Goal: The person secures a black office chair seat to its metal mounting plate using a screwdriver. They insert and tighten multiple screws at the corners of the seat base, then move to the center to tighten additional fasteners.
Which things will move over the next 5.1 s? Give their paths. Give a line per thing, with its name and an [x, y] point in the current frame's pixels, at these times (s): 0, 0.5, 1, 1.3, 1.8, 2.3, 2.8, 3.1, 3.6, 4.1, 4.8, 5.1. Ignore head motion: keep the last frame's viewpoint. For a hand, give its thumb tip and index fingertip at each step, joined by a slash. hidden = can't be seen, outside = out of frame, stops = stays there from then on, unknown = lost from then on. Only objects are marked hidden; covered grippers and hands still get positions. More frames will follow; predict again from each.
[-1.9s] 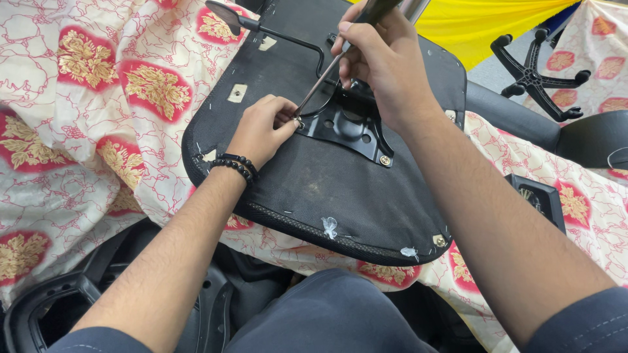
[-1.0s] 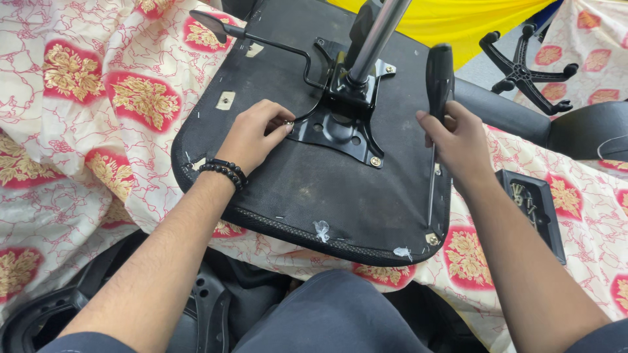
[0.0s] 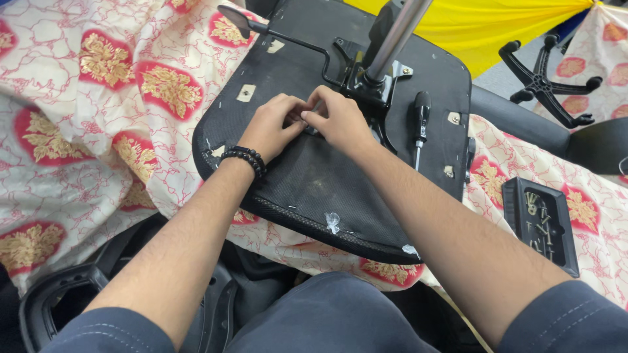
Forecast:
left hand: [303, 123]/[306, 107] [305, 123]/[306, 90] [305, 127]/[307, 88] [304, 130]/[308, 89] [298, 128]/[302, 90] [299, 126]/[299, 104] [303, 130]/[296, 105] [303, 132]/[303, 114] [300, 126]/[304, 116] [299, 123]/[301, 107] [303, 117]/[298, 116] [307, 118]/[300, 119]
right hand: [303, 114]/[310, 108] [310, 119]/[310, 111] [308, 122]/[305, 114] [306, 127]/[307, 120] [305, 125]/[308, 120] [304, 112]/[315, 120] [308, 124]/[308, 117] [305, 124]/[312, 116] [300, 122]/[317, 118] [305, 126]/[310, 122] [305, 121]/[320, 122] [304, 130]/[317, 120]

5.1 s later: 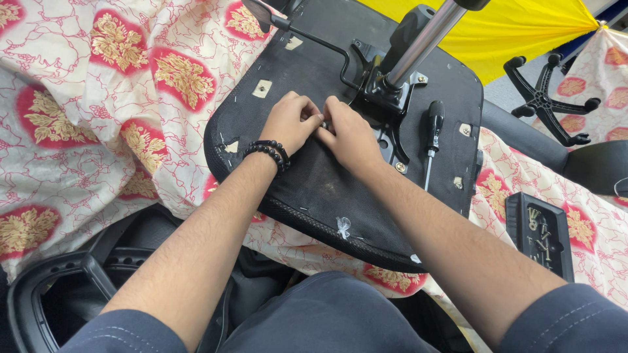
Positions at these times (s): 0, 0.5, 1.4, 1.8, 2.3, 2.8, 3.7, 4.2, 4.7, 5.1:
black-handled screwdriver: [432, 152] [432, 152] [432, 152] [432, 152] [432, 152] [432, 152] [432, 152] [432, 152] [432, 152] [446, 159]
brass-colored screw: [325, 125] [322, 121] [326, 124] [321, 125] hidden hidden [314, 116] [321, 120] [329, 125] [329, 128]
left hand: [321, 117]/[313, 117] [318, 115]/[317, 112] [322, 120]/[319, 117] [319, 121]/[313, 109] [308, 114]/[313, 110] [307, 111]/[309, 106] [307, 112]/[308, 107] [309, 113]/[310, 110] [328, 123]/[323, 120] [322, 120]/[321, 111]
right hand: [317, 128]/[331, 120] [325, 122]/[329, 122] [326, 122]/[329, 120] [322, 127]/[324, 114] [315, 125]/[324, 114] [309, 123]/[326, 108] [318, 125]/[327, 118] [318, 119]/[335, 117] [430, 147]/[446, 156] [428, 142]/[428, 152]

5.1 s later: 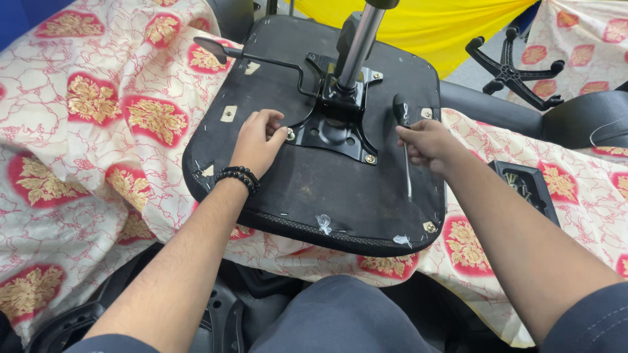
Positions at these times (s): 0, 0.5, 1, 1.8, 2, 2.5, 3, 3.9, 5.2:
black-handled screwdriver: [404, 139] [366, 59] [320, 44] [286, 22] [285, 24] [286, 19] [298, 20] [294, 23] [297, 33]
left hand: [284, 129]/[282, 121] [281, 133]/[285, 123] [285, 132]/[286, 125] [295, 113]/[285, 116] [294, 109]/[285, 117] [294, 108]/[284, 116] [296, 108]/[282, 121] [293, 108]/[282, 121] [295, 116]/[284, 124]
right hand: [394, 128]/[397, 137] [353, 62]/[372, 42] [313, 54]/[332, 22] [276, 31]/[282, 31] [270, 31]/[278, 33] [272, 29]/[281, 5] [274, 32]/[284, 9] [271, 36]/[275, 29] [261, 15]/[270, 33]

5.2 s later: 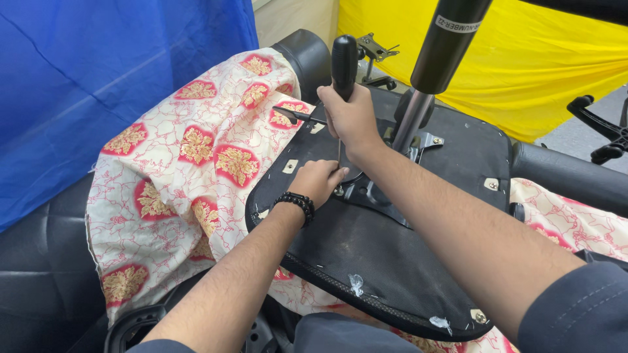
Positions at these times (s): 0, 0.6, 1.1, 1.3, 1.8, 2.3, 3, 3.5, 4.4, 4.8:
black-handled screwdriver: [341, 110] [345, 107] [348, 103] [348, 106] [361, 107] [349, 107] [348, 109] [348, 111] [354, 108] [348, 106]
right hand: [322, 90]/[328, 103] [324, 90]/[337, 103] [339, 84]/[333, 90] [342, 96]/[326, 99] [342, 105]/[349, 98] [339, 108]/[348, 103] [340, 110]/[343, 103] [339, 112]/[339, 103] [337, 111]/[347, 99] [342, 110]/[341, 95]

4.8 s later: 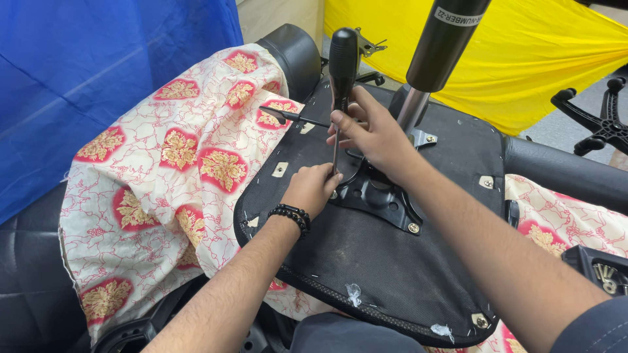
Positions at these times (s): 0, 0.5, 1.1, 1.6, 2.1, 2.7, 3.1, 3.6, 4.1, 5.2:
black-handled screwdriver: [339, 110] [336, 112] [335, 111] [339, 112] [339, 121] [346, 121] [351, 121] [337, 124] [353, 123] [342, 127]
right hand: [333, 114]/[332, 97] [335, 114]/[327, 102] [331, 114]/[325, 98] [329, 117]/[330, 101] [325, 131]/[336, 110] [329, 129]/[340, 101] [332, 127]/[345, 100] [324, 133]/[339, 118] [333, 129]/[347, 103] [329, 132]/[332, 102]

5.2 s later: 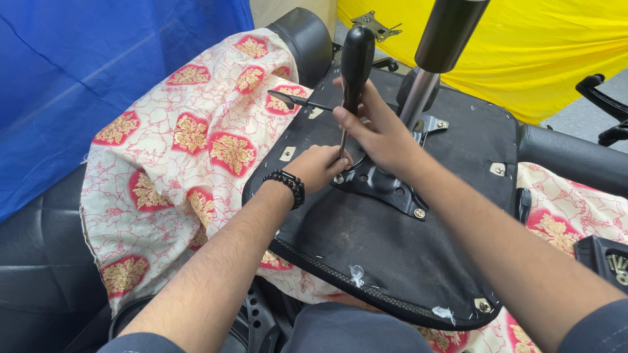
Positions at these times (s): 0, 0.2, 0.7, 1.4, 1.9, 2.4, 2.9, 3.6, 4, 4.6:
black-handled screwdriver: [349, 109] [351, 106] [353, 105] [356, 105] [362, 105] [352, 106] [344, 103] [353, 101] [351, 98] [357, 100]
right hand: [336, 114]/[339, 83] [341, 112]/[340, 89] [343, 112]/[348, 88] [338, 115]/[349, 86] [346, 109]/[360, 77] [337, 112]/[351, 86] [333, 110]/[337, 89] [342, 108]/[344, 87] [349, 106]/[348, 86] [350, 107]/[350, 85]

